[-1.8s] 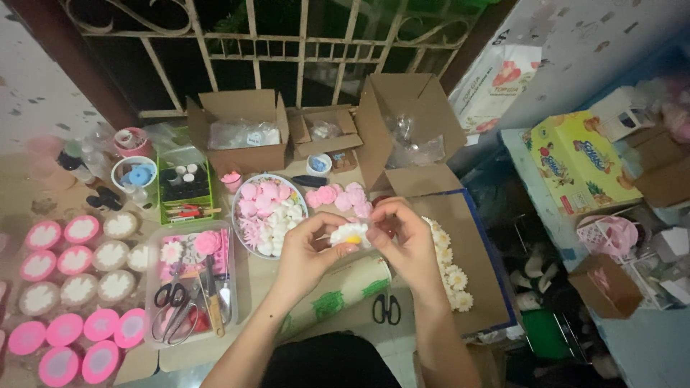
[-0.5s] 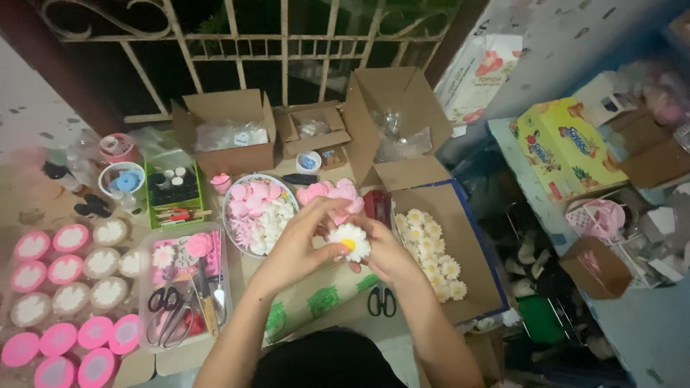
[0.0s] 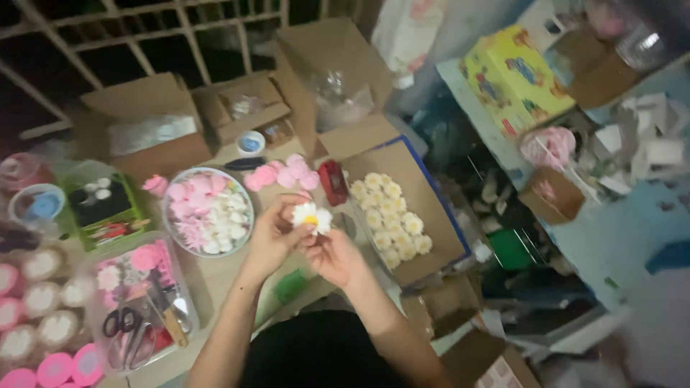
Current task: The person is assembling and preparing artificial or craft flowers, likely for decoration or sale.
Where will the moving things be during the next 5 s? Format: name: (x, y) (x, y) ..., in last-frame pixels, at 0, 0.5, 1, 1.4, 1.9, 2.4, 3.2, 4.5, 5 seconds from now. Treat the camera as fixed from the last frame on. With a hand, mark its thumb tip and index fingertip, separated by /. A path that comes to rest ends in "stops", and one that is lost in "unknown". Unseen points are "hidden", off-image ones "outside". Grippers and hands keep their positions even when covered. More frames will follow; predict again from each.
white daisy with yellow center: (312, 219) (366, 219) (417, 187) (400, 185) (393, 190) (387, 194) stops
plastic wrap roll with green print: (289, 287) (289, 287) (289, 287) (289, 287) (289, 287) (282, 279) (274, 282) (273, 276) (270, 282)
left hand: (315, 230)/(312, 206) (373, 224)/(367, 204) (271, 263)/(266, 258) (233, 339)/(226, 337) (234, 337)/(224, 340) (220, 312)/(216, 318) (300, 253)/(296, 247) (262, 299)/(264, 270) (256, 300)/(263, 276)
right hand: (315, 228)/(306, 224) (376, 220)/(371, 214) (418, 184)/(417, 177) (400, 188)/(393, 185) (360, 196)/(359, 197) (328, 232)/(327, 225) (330, 240)/(327, 231) (307, 239)/(301, 238) (305, 246)/(301, 246)

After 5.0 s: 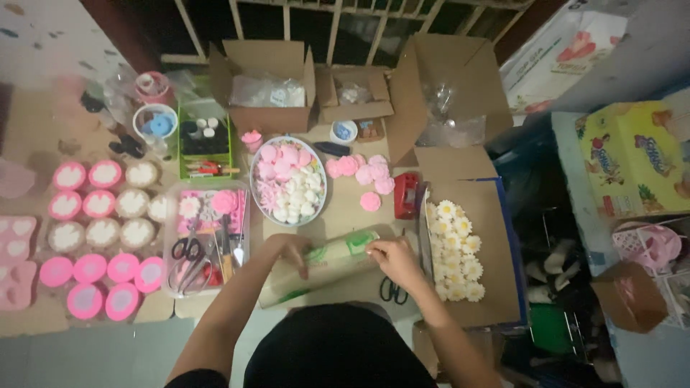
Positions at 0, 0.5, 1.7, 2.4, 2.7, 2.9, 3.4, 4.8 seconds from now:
pink molded flower: (378, 171) (378, 171) (376, 198) (337, 224) (338, 228) (340, 226) stops
black-handled scissors: (395, 285) (395, 285) (395, 285) (395, 285) (395, 285) (395, 285) (395, 285) (395, 271)
left hand: (302, 278)/(312, 256) (364, 234)/(368, 230) (354, 215)/(358, 212) (348, 211)/(352, 207) (345, 205)/(349, 205) (347, 207)/(350, 206) (334, 203)/(336, 203) (348, 221)/(344, 216)
right hand: (371, 250)/(367, 248) (372, 215)/(370, 210) (382, 192)/(374, 187) (344, 211)/(333, 212) (356, 202)/(334, 214) (363, 200)/(335, 212) (344, 238)/(346, 205) (384, 282)/(397, 281)

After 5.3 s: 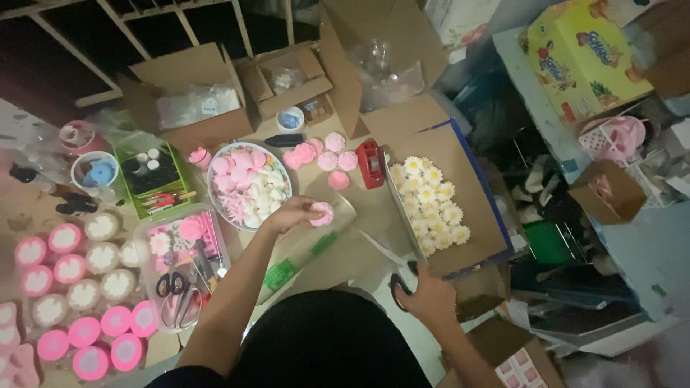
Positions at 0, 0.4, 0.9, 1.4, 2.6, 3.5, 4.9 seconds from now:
pink molded flower: (320, 213) (319, 214) (314, 207) (313, 203) (322, 162) (338, 176) (340, 210)
black-handled scissors: (397, 267) (383, 237) (371, 242) (342, 248) (378, 239) (356, 271) (356, 271)
left hand: (321, 214)/(321, 207) (320, 216)/(322, 211) (315, 209)/(317, 204) (312, 205)/(316, 199) (306, 152)/(320, 147) (315, 164)/(338, 166) (340, 210)/(336, 210)
right hand: (396, 283)/(416, 271) (389, 248)/(396, 224) (375, 254)/(385, 231) (349, 262)/(356, 242) (370, 248)/(383, 252) (354, 189)/(357, 182) (355, 199)/(368, 195)

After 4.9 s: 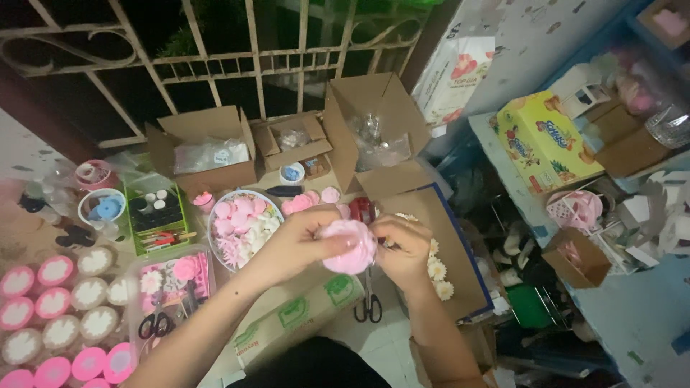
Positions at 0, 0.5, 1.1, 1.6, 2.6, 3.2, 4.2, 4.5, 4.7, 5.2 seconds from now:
pink molded flower: (348, 247) (338, 263) (324, 225) (328, 224) (344, 227) (333, 245) (328, 228) (317, 230) (317, 231) (324, 230)
left hand: (350, 246)/(345, 247) (313, 214)/(348, 244) (317, 223)/(324, 211) (323, 224)/(328, 209) (338, 228)/(349, 210) (332, 253)/(336, 238) (341, 240)/(314, 198) (291, 209)/(305, 213) (298, 201)/(307, 208) (316, 202)/(315, 200)
right hand: (361, 239)/(373, 235) (354, 254)/(354, 238) (364, 231)/(370, 219) (347, 236)/(356, 234) (348, 224)/(350, 210) (352, 243)/(353, 235) (349, 221)/(353, 219) (337, 222)/(340, 220) (346, 218)/(348, 218) (332, 221)/(331, 215)

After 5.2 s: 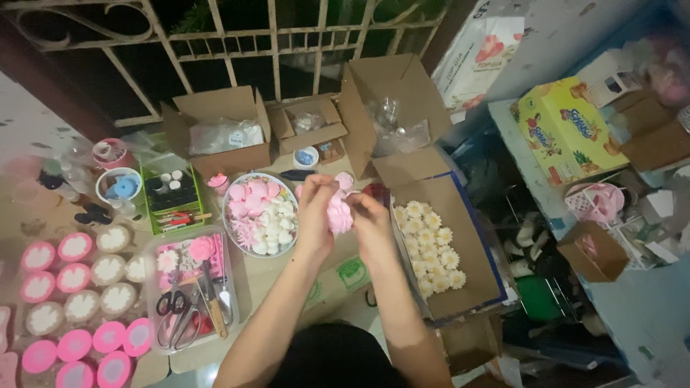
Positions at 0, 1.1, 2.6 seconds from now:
left hand: (332, 186)/(331, 184) (329, 185)/(327, 204) (356, 195)/(369, 201)
right hand: (346, 206)/(345, 200) (342, 235)/(357, 224) (357, 219)/(366, 216)

